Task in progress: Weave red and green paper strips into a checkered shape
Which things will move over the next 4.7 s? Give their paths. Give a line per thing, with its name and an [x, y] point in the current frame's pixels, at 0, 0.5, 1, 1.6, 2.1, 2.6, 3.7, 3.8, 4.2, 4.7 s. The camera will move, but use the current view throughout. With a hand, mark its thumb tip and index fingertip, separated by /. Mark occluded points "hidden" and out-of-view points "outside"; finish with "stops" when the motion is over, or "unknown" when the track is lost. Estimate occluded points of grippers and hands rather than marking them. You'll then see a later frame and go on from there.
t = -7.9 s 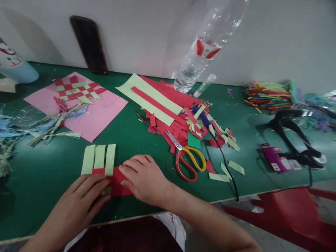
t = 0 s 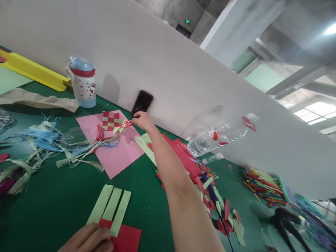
red and green paper strip weave with long loose ends: hidden [110, 229] [110, 232] [108, 234] [110, 237] [109, 234] [110, 231] stops
small red and green checkered woven piece: [124, 125] [123, 128] [126, 135] stops
right hand: [132, 119]/[132, 117] [131, 121]/[131, 117] [145, 181]/[142, 173] outside outside [138, 242]/[135, 227] outside outside [137, 240]/[132, 238] [137, 220]/[134, 207]

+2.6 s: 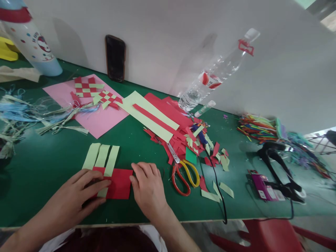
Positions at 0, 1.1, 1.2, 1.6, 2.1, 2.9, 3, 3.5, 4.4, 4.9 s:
left hand: [103, 194]/[111, 183] [100, 190]/[104, 171] [101, 191]/[104, 171] [100, 186]/[106, 174] [101, 180]/[106, 168] [101, 180]/[105, 169] [102, 180]/[105, 166] [99, 181]/[112, 173] [98, 180]/[108, 177] [98, 180]/[108, 178]
right hand: [132, 177]/[127, 168] [125, 183]/[118, 184] [126, 181]/[120, 183] [128, 174]/[124, 174] [127, 162]/[123, 155] [119, 152]/[115, 151] [119, 151]/[115, 153] [98, 190]/[99, 186] [123, 174]/[123, 174] [123, 170]/[120, 168]

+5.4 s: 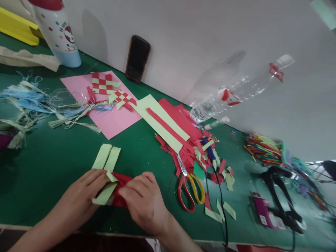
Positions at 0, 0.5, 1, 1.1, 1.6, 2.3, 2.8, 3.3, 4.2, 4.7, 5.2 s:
red and green paper strip weave with long loose ends: [111, 178] [113, 178] [112, 178] [112, 178] [112, 177] [113, 178] [111, 185] [110, 184] [108, 182] [110, 183] [106, 195]
left hand: [102, 188]/[114, 185] [104, 186]/[113, 184] [109, 186]/[113, 179] [109, 186]/[112, 179] [107, 186]/[110, 175] [106, 186]/[107, 182] [95, 195]/[102, 189] [93, 193]/[98, 174] [94, 196]/[99, 176] [104, 216]/[113, 194] [102, 236]/[109, 209]
right hand: [126, 190]/[120, 192] [132, 181]/[125, 181] [132, 180]/[126, 179] [132, 180]/[126, 179] [125, 188]/[116, 179] [123, 183]/[112, 174] [144, 179]/[136, 167] [104, 208]/[113, 200] [103, 203]/[111, 199] [112, 211]/[120, 183] [107, 238]/[115, 203]

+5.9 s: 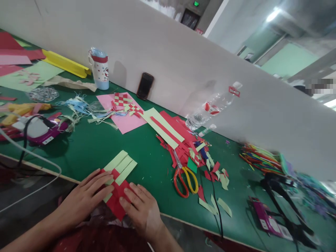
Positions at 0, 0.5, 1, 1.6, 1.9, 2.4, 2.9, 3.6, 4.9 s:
red and green paper strip weave with long loose ends: [117, 182] [112, 184] [109, 177] [108, 183] [108, 183] [109, 184] [114, 179] [117, 174] [123, 169]
left hand: [97, 192]/[113, 189] [89, 202]/[105, 201] [106, 199]/[118, 187] [116, 196]/[121, 202] [116, 197]/[122, 207] [84, 195]/[87, 195] [88, 184]/[98, 183] [100, 183]/[104, 186] [111, 175]/[118, 172]
right hand: [122, 211]/[118, 199] [116, 214]/[112, 201] [121, 162]/[114, 151] [113, 154]/[108, 147] [113, 154]/[108, 147] [113, 154]/[108, 147] [115, 149]/[113, 142] [131, 180]/[126, 170] [120, 194]/[130, 171]

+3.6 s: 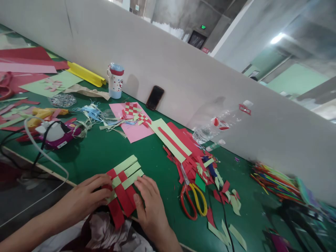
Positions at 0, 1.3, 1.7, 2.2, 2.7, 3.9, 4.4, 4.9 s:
red and green paper strip weave with long loose ends: [122, 185] [128, 180] [129, 179] [127, 182] [127, 182] [126, 182] [148, 184] hidden
left hand: [105, 194]/[109, 198] [116, 186]/[124, 184] [125, 198]/[133, 177] [128, 211]/[139, 192] [133, 211]/[137, 196] [118, 188]/[128, 177] unknown
right hand: [137, 194]/[133, 182] [124, 208]/[135, 183] [140, 177]/[139, 164] [132, 160]/[123, 155] [125, 164]/[119, 165] [133, 161]/[131, 154] [240, 235]/[233, 218] [216, 172]/[215, 167]

